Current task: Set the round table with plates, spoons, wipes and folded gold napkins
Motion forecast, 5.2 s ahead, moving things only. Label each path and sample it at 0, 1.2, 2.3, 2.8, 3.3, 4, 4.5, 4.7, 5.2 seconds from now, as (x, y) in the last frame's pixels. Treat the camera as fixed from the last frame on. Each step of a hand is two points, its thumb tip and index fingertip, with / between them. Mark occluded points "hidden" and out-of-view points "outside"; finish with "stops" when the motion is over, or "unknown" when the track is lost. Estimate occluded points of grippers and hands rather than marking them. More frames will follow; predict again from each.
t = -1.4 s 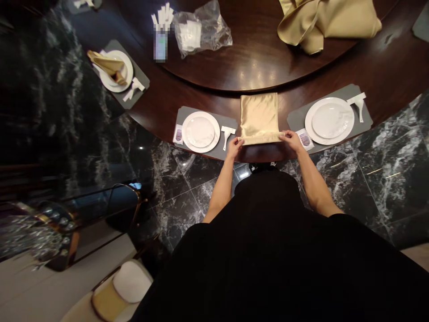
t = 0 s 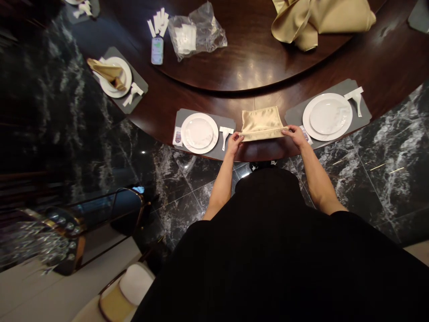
gold satin napkin: (261, 124) (264, 149) (262, 158) (263, 146) (262, 139) stops
left hand: (245, 136)/(241, 138) (251, 157)/(247, 160) (218, 166)/(213, 167) (226, 153)/(222, 154) (244, 147)/(243, 147) (251, 155)/(254, 151) (249, 152)/(251, 150) stops
right hand: (279, 132)/(284, 133) (276, 156)/(282, 157) (303, 158)/(306, 150) (293, 145)/(306, 135) (277, 141)/(284, 140) (277, 152)/(273, 148) (277, 148)/(273, 146) (276, 149)/(273, 147) (274, 144)/(271, 144)

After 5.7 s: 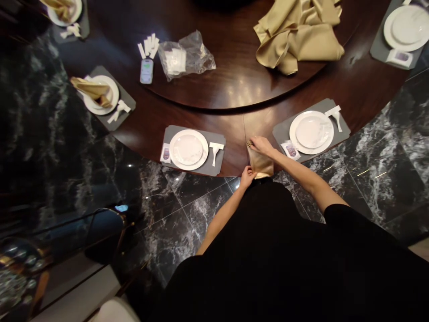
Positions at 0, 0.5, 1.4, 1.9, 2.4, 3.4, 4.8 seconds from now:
gold satin napkin: (261, 162) (256, 164) (254, 164) (254, 164) (255, 170) (241, 164) (179, 143)
left hand: (258, 172)/(254, 166) (258, 168)/(250, 158) (252, 168)/(247, 163) (252, 170)/(256, 167) (254, 167)/(256, 168) (245, 166)/(249, 166) (184, 149)/(185, 147)
right hand: (252, 145)/(251, 143) (255, 156)/(254, 155) (263, 167)/(258, 166) (262, 165)/(254, 163) (252, 163)/(248, 156) (247, 155)/(244, 149) (232, 164)/(232, 164)

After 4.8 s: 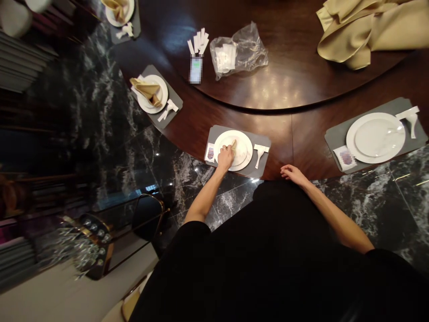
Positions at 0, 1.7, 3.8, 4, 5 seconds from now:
left hand: (232, 151)/(231, 149) (215, 156)/(212, 148) (333, 186)/(318, 174) outside (357, 264)/(342, 261)
right hand: (282, 170)/(281, 170) (250, 162)/(250, 152) outside unknown

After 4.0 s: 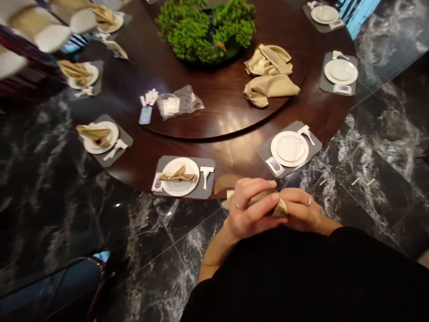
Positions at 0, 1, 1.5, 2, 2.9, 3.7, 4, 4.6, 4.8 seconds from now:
gold satin napkin: (268, 202) (299, 210) (242, 181) (247, 138) (251, 144) (257, 145) (258, 143) (286, 140) (282, 139)
left hand: (287, 218)/(277, 198) (234, 237)/(229, 241) (184, 160)/(184, 164) (265, 154)/(267, 155) (248, 152)/(249, 152) (272, 158)/(271, 157) (274, 155)/(274, 156) (276, 146)/(280, 141) (264, 138)/(265, 136)

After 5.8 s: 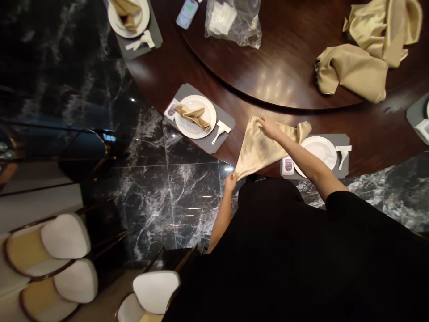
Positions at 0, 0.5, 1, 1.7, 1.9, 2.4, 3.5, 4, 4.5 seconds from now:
gold satin napkin: (265, 146) (260, 145) (259, 145) (259, 143) (260, 139) (261, 138) (263, 136) (266, 132) (268, 143)
left hand: (238, 176)/(235, 178) (227, 178)/(223, 174) (223, 179)/(223, 178) (232, 179)/(231, 177) (230, 176)/(229, 177) (226, 166)/(224, 169) (235, 158)/(235, 159) unknown
right hand: (259, 127)/(256, 122) (293, 149)/(286, 143) (294, 146)/(291, 144) (298, 129)/(299, 128) (302, 123)/(302, 124) (305, 117)/(303, 117) (241, 158)/(235, 151) (255, 137)/(254, 142) (292, 138)/(289, 140)

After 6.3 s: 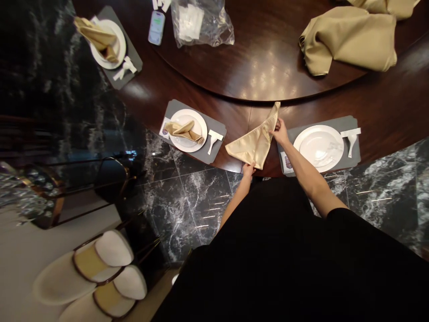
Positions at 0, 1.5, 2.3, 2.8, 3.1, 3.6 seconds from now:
left hand: (257, 162)/(254, 163) (259, 169)/(262, 168) (263, 169)/(266, 168) (260, 159)/(260, 156) (259, 157)/(260, 158) (258, 160)/(259, 160)
right hand: (267, 130)/(274, 119) (267, 166)/(266, 163) (267, 167)/(266, 166) (268, 167)/(266, 167) (269, 167)/(268, 165) (270, 165)/(270, 165)

